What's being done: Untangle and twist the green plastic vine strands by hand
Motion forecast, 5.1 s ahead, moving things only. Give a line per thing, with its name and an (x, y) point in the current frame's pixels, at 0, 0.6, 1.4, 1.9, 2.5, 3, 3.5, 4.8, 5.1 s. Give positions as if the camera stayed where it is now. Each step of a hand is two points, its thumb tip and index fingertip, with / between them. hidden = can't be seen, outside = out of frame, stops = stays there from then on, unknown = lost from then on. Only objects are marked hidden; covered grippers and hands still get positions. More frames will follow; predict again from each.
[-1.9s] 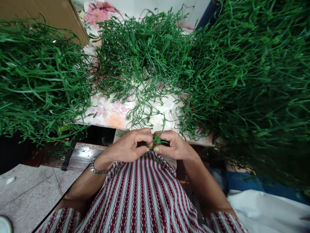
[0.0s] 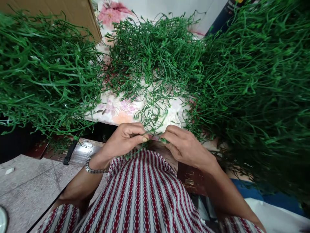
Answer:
green plastic vine sprig: (148, 140) (152, 137) (150, 138) (148, 135) (145, 131) (141, 146) (149, 152) (143, 153) (145, 149)
left hand: (148, 139)/(146, 145) (154, 131)/(156, 132) (149, 134)/(148, 134) (147, 135)/(146, 139) (142, 131)/(139, 137) (142, 141)/(135, 149) unknown
right hand: (165, 142)/(162, 144) (149, 137)/(152, 137) (149, 139)/(152, 138) (149, 138)/(150, 140) (151, 135)/(144, 130) (146, 144)/(151, 149) (157, 153)/(160, 159) (214, 121)/(208, 122) (187, 119)/(199, 103)

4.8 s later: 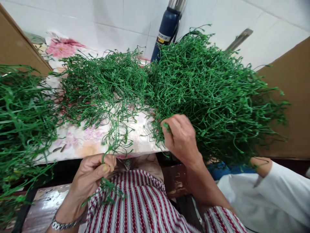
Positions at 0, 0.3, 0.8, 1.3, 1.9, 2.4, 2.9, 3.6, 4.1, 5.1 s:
green plastic vine sprig: (107, 182) (109, 176) (99, 161) (106, 159) (107, 161) (97, 163) (93, 176) (92, 172) (92, 170) (78, 184)
left hand: (108, 164)/(110, 170) (112, 157)/(113, 161) (100, 145)/(102, 149) (105, 148)/(108, 149) (109, 157)/(107, 157) (96, 160)/(97, 160) (87, 159)/(88, 159) (93, 163)/(94, 161) (89, 167)/(90, 167) (61, 162)/(62, 169)
right hand: (162, 129)/(160, 130) (150, 129)/(154, 114) (130, 157)/(118, 144) (114, 155)/(116, 152) (109, 160)/(107, 157) (101, 163)/(101, 162) (103, 168)/(107, 168) (96, 165)/(91, 160) (95, 167)/(105, 171) (105, 170)/(108, 177)

